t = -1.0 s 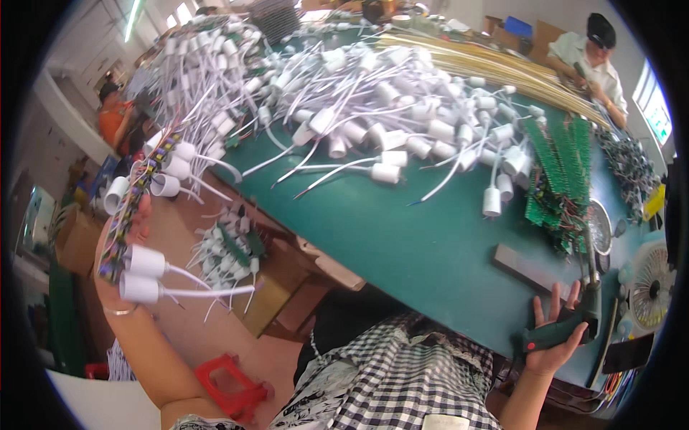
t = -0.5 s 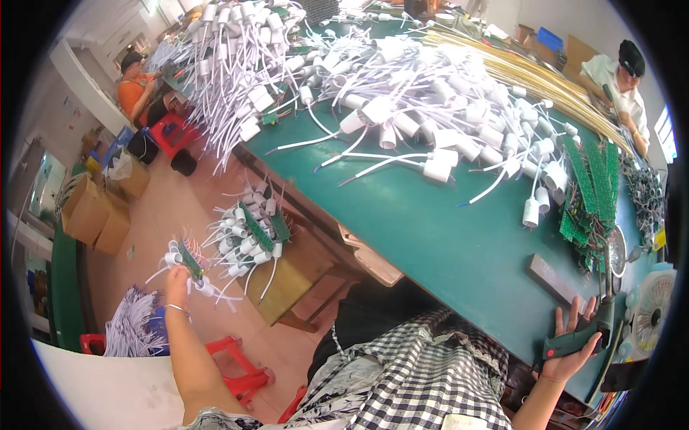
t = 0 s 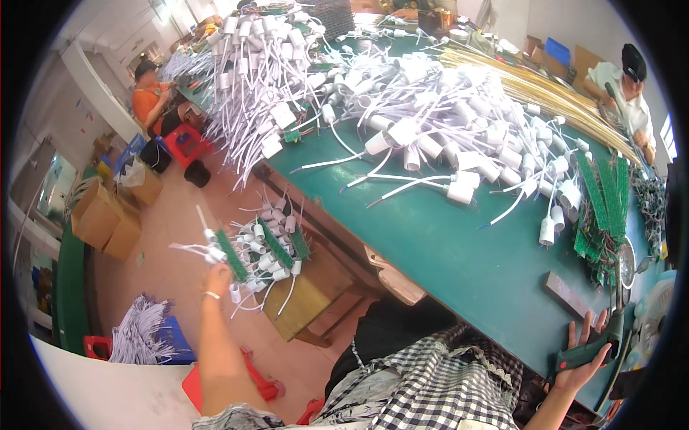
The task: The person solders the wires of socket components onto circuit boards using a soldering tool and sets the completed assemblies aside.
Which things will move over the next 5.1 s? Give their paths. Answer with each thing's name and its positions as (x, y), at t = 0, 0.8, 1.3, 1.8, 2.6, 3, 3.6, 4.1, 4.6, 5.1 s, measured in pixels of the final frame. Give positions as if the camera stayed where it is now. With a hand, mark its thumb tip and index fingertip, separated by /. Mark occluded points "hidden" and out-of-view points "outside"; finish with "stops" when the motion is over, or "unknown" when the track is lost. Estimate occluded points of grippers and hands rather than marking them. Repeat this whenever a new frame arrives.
circuit board assembly with white sockets: (229, 255) (246, 255) (242, 263) stops
dark green soldering gun: (605, 336) (608, 332) (610, 330) (604, 340) (599, 357) (602, 355) (601, 355) (604, 357) (601, 359) (555, 399)
green circuit board strip with red wires: hidden hidden hidden hidden (602, 186) (509, 301) stops
circuit board strip with yellow components: hidden hidden hidden hidden (577, 196) (551, 238) stops
flat brown metal bar: (570, 298) (570, 298) (570, 298) (570, 298) (570, 298) (570, 298) (570, 298) (553, 319) stops
white socket with wire: (460, 192) (460, 192) (460, 192) (460, 192) (460, 192) (460, 192) (460, 192) (460, 192) (485, 261) (480, 317)
white socket with wire: (467, 180) (467, 180) (467, 180) (467, 180) (467, 180) (467, 180) (467, 180) (467, 180) (480, 189) (472, 199)
left hand: (222, 278)/(221, 275) (251, 280)/(249, 262) (239, 284)/(240, 275) (300, 218)/(309, 203) (573, 179)/(592, 177) (498, 313)/(518, 310) (538, 300)/(549, 284) (513, 315)/(528, 294) (470, 278)/(489, 255) (472, 328)/(484, 316)

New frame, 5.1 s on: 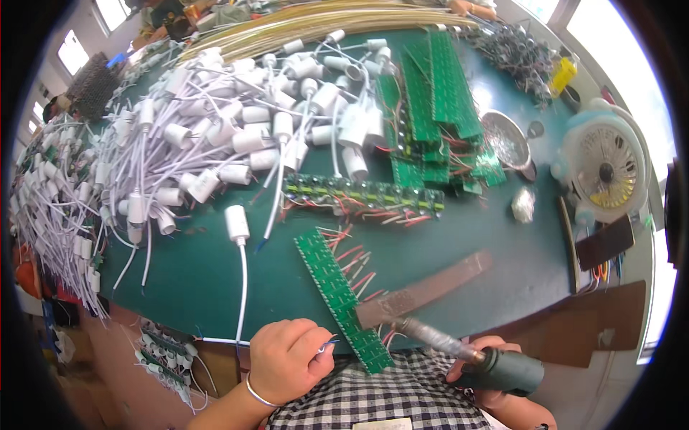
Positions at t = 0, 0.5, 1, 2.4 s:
dark green soldering gun: (490, 365) (481, 394) (466, 393) (460, 390)
white socket with wire: (314, 349) (331, 376) (338, 378) (342, 377)
left hand: (327, 350)/(326, 338) (340, 369)/(342, 364) (351, 369)/(349, 370) (349, 369)/(351, 371)
right hand: (487, 389)/(487, 353) (475, 414)/(468, 391) (459, 410)/(460, 398) (452, 412)/(455, 396)

